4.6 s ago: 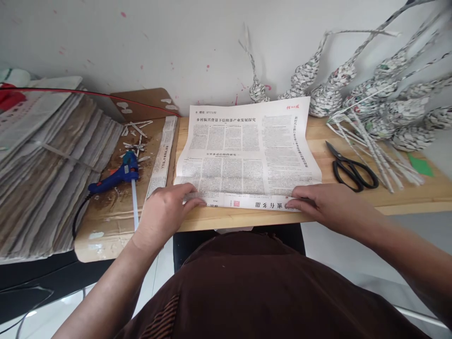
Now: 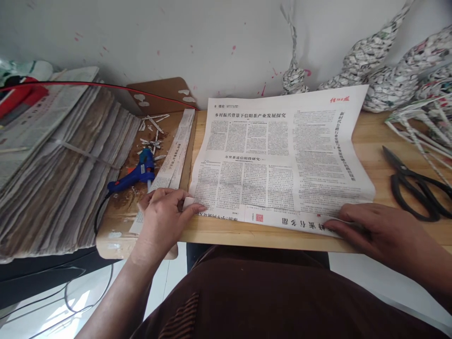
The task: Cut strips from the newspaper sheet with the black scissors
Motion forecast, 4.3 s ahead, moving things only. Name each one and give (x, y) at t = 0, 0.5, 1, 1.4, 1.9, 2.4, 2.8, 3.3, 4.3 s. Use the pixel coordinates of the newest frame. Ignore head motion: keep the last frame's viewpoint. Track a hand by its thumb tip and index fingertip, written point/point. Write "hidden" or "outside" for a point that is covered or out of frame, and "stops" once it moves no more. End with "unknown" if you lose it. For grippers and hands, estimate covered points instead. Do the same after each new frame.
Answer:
left hand: (201, 204)/(190, 203) (201, 203)/(189, 198) (197, 202)/(187, 195) (197, 203)/(190, 195) (198, 215)/(209, 207) (227, 236)/(234, 208) (228, 240)/(235, 209) (233, 241)/(241, 208) (253, 249)/(265, 219)
right hand: (328, 225)/(346, 230) (328, 225)/(349, 233) (328, 224)/(343, 229) (328, 224)/(346, 230) (328, 224)/(345, 228) (327, 223)/(345, 229) (325, 223)/(349, 228) (336, 219)/(353, 228) (381, 228)/(351, 210)

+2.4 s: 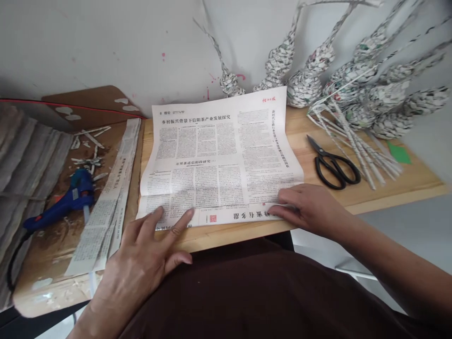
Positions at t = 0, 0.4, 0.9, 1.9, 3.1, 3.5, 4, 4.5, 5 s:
left hand: (187, 245)/(189, 214) (189, 248)/(191, 214) (192, 248)/(193, 213) (215, 250)/(217, 218) (232, 248)/(245, 218) (222, 239)/(221, 218) (228, 242)/(248, 216) (208, 247)/(207, 217) (173, 248)/(154, 223)
right hand: (271, 209)/(288, 210) (271, 209)/(290, 208) (278, 203)/(293, 208) (310, 203)/(289, 192) (264, 252)/(259, 208) (292, 237)/(295, 206) (272, 254)/(256, 208) (281, 234)/(258, 212) (281, 242)/(254, 217)

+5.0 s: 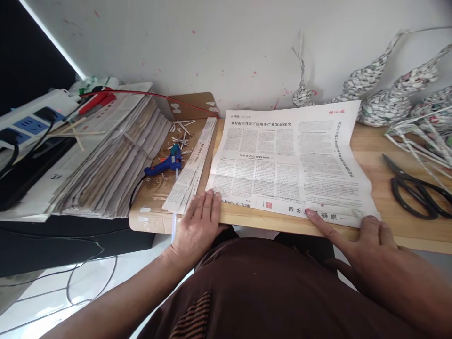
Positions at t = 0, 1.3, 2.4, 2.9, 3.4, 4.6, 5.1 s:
newspaper sheet: (287, 162) (284, 161) (282, 162) (283, 160) (297, 163) (283, 168) (285, 167)
black scissors: (410, 186) (410, 186) (410, 186) (410, 186) (410, 186) (410, 191) (389, 238)
left hand: (226, 221)/(219, 195) (234, 223)/(251, 202) (223, 213)/(241, 196) (239, 213)/(239, 203) (305, 243)/(301, 208) (299, 224)/(282, 203) (301, 224)/(291, 209)
right hand: (338, 248)/(316, 212) (337, 248)/(331, 212) (355, 249)/(354, 219) (367, 246)/(343, 229) (375, 246)/(359, 238) (413, 206)/(425, 193) (359, 248)/(367, 250)

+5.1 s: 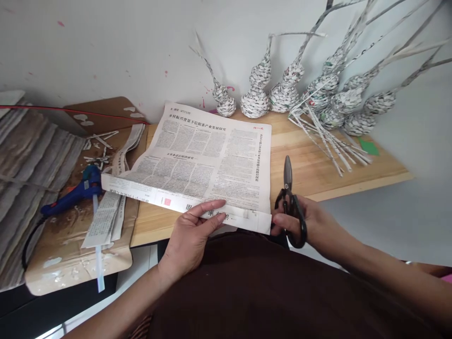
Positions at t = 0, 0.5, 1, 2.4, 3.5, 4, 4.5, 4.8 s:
black scissors: (290, 202) (288, 205) (279, 219) (321, 235) (306, 227) (306, 227) (305, 225) (297, 223)
left hand: (228, 214)/(222, 202) (238, 221)/(239, 211) (239, 221)/(238, 210) (235, 222)/(234, 211) stops
right hand: (270, 219)/(280, 217) (265, 222)/(274, 215) (263, 237)/(272, 235) (315, 252)/(328, 256) (298, 245)/(317, 239) (296, 243)/(316, 238) (298, 243)/(313, 241) (289, 243)/(307, 236)

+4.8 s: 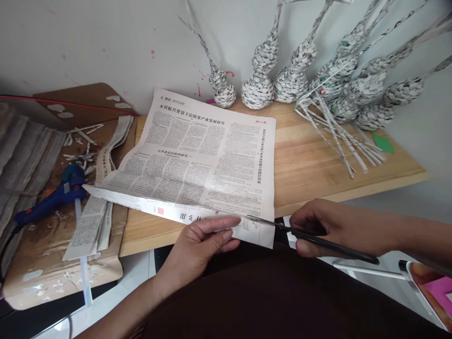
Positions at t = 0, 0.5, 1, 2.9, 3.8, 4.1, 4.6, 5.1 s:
newspaper sheet: (203, 163) (201, 163) (201, 164) (199, 162) (196, 164) (197, 166) (206, 182) (207, 187)
black scissors: (305, 235) (297, 232) (283, 230) (327, 224) (269, 216) (274, 221) (278, 246) (272, 260)
left hand: (234, 231)/(234, 221) (234, 231)/(235, 220) (234, 233)/(236, 222) (207, 220)/(209, 208) (211, 225)/(215, 216) (213, 228)/(217, 219) (219, 248)/(222, 236) (222, 256)/(226, 243)
right hand: (296, 260)/(315, 248) (290, 255)/(310, 245) (276, 253)/(288, 248) (313, 239)/(351, 237) (251, 230)/(290, 234) (258, 241)/(289, 237) (259, 271)/(291, 263) (257, 283)/(287, 270)

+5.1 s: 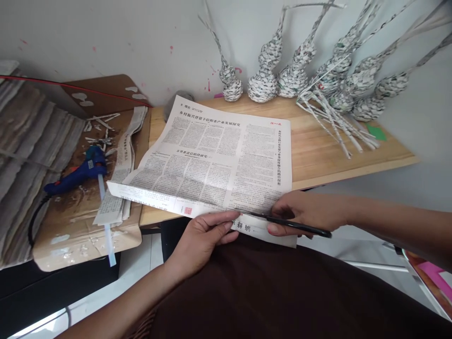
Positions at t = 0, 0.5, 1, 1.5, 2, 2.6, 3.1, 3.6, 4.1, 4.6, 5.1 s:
black scissors: (280, 221) (279, 222) (276, 222) (276, 222) (278, 222) (277, 221) (267, 218) (273, 215) stops
left hand: (234, 222)/(237, 214) (232, 225)/(234, 215) (232, 223)/(234, 214) (233, 223)/(235, 215) (233, 225)/(235, 213) (233, 223)/(234, 212) (234, 223)/(236, 213) (222, 218)/(224, 209) (219, 222)/(220, 213) (216, 223)/(219, 215) (216, 224)/(217, 215)
right hand: (268, 237)/(293, 232) (269, 238)/(289, 231) (264, 236)/(284, 232) (264, 238)/(283, 233) (266, 238)/(287, 233) (267, 239)/(288, 229) (254, 234)/(276, 228) (266, 232)/(284, 226) (260, 231)/(283, 226) (261, 233)/(287, 225) (265, 233)/(286, 225)

